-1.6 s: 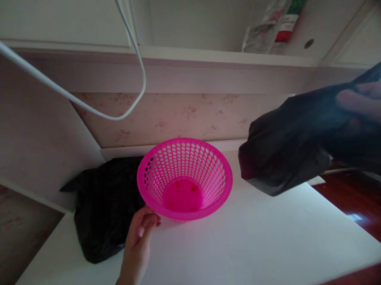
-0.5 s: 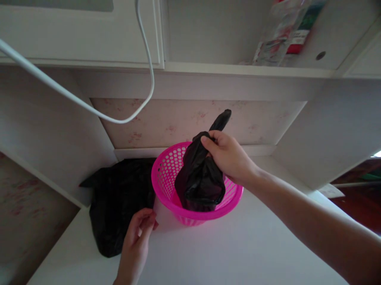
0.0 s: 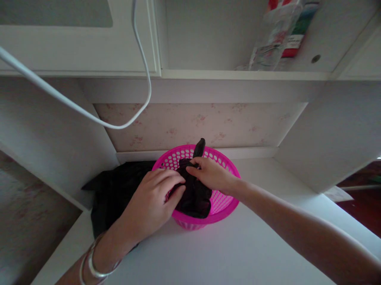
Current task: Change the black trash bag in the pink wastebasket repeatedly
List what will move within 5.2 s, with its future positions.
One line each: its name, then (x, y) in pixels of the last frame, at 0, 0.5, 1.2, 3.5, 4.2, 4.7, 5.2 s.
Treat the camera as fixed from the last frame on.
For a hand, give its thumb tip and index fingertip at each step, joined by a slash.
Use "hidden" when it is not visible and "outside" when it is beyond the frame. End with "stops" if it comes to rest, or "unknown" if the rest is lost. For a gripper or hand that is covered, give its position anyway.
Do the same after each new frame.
black trash bag with packaging inside: (193, 188) (190, 188) (187, 189) (201, 178) (208, 190) (199, 207) (193, 195)
left hand: (182, 186)/(186, 183) (184, 174)/(191, 172) (184, 176)/(189, 166) (214, 244)/(234, 228) (164, 219)/(178, 211) (138, 250)/(160, 242) (140, 199)/(133, 178)
right hand: (187, 169)/(190, 175) (189, 174)/(185, 160) (198, 176)/(178, 158) (240, 179)/(232, 176) (260, 223)/(248, 223) unknown

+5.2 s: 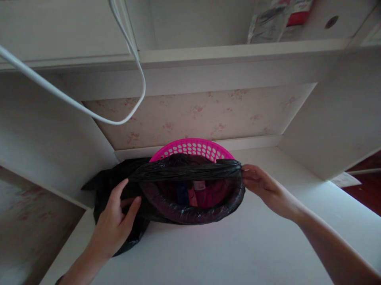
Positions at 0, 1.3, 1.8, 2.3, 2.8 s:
black trash bag with packaging inside: (189, 192) (194, 185) (194, 185) (194, 184) (193, 187)
right hand: (243, 179)/(238, 172) (215, 154)/(215, 153) unknown

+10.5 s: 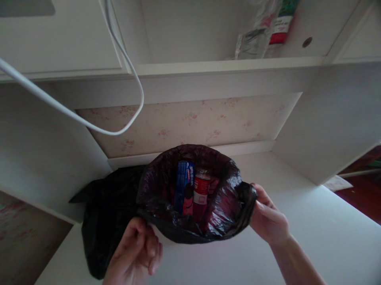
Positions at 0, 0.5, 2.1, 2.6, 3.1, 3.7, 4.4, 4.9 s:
black trash bag with packaging inside: (193, 195) (197, 196) (194, 185) (193, 183) (193, 181) (193, 181) (189, 178) (189, 180)
left hand: (144, 240)/(142, 231) (151, 224)/(150, 217) (151, 178)/(154, 174) (141, 158)/(134, 156) (141, 145)/(134, 142) (150, 145)/(144, 139) (112, 165)/(109, 150) (111, 160)/(106, 154)
right hand: (255, 204)/(252, 187) (259, 201)/(255, 200) unknown

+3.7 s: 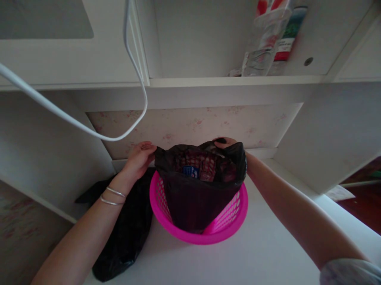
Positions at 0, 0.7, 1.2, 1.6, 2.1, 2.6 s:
black trash bag with packaging inside: (198, 185) (196, 183) (196, 184) (196, 181) (195, 180) (191, 193)
left hand: (158, 148)/(152, 143) (124, 168)/(122, 152) (122, 163)/(118, 156) (131, 167)/(134, 159) (143, 165)/(140, 158) (174, 175)/(170, 164)
right hand: (210, 144)/(212, 144) (267, 161)/(253, 140) (260, 154)/(262, 153) (265, 164)/(250, 150) (243, 155)/(240, 146) (202, 190)/(194, 169)

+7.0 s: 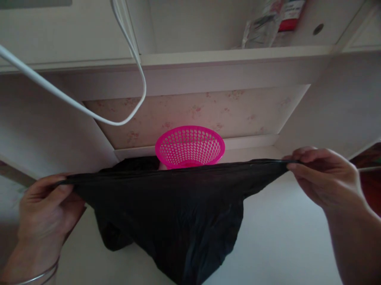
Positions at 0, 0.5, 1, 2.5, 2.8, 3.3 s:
black trash bag with packaging inside: (185, 215) (184, 217) (182, 218) (180, 220) (186, 226) (200, 236)
left hand: (75, 185)/(59, 179) (109, 176)/(109, 168) (70, 172)/(77, 172) (101, 210)/(110, 170) (118, 189)/(122, 196) (191, 187)/(186, 200)
right hand: (288, 166)/(306, 162) (282, 176)/(267, 157) (288, 179)/(283, 157) (295, 194)/(258, 150) (258, 179)/(231, 160) (230, 216)/(218, 221)

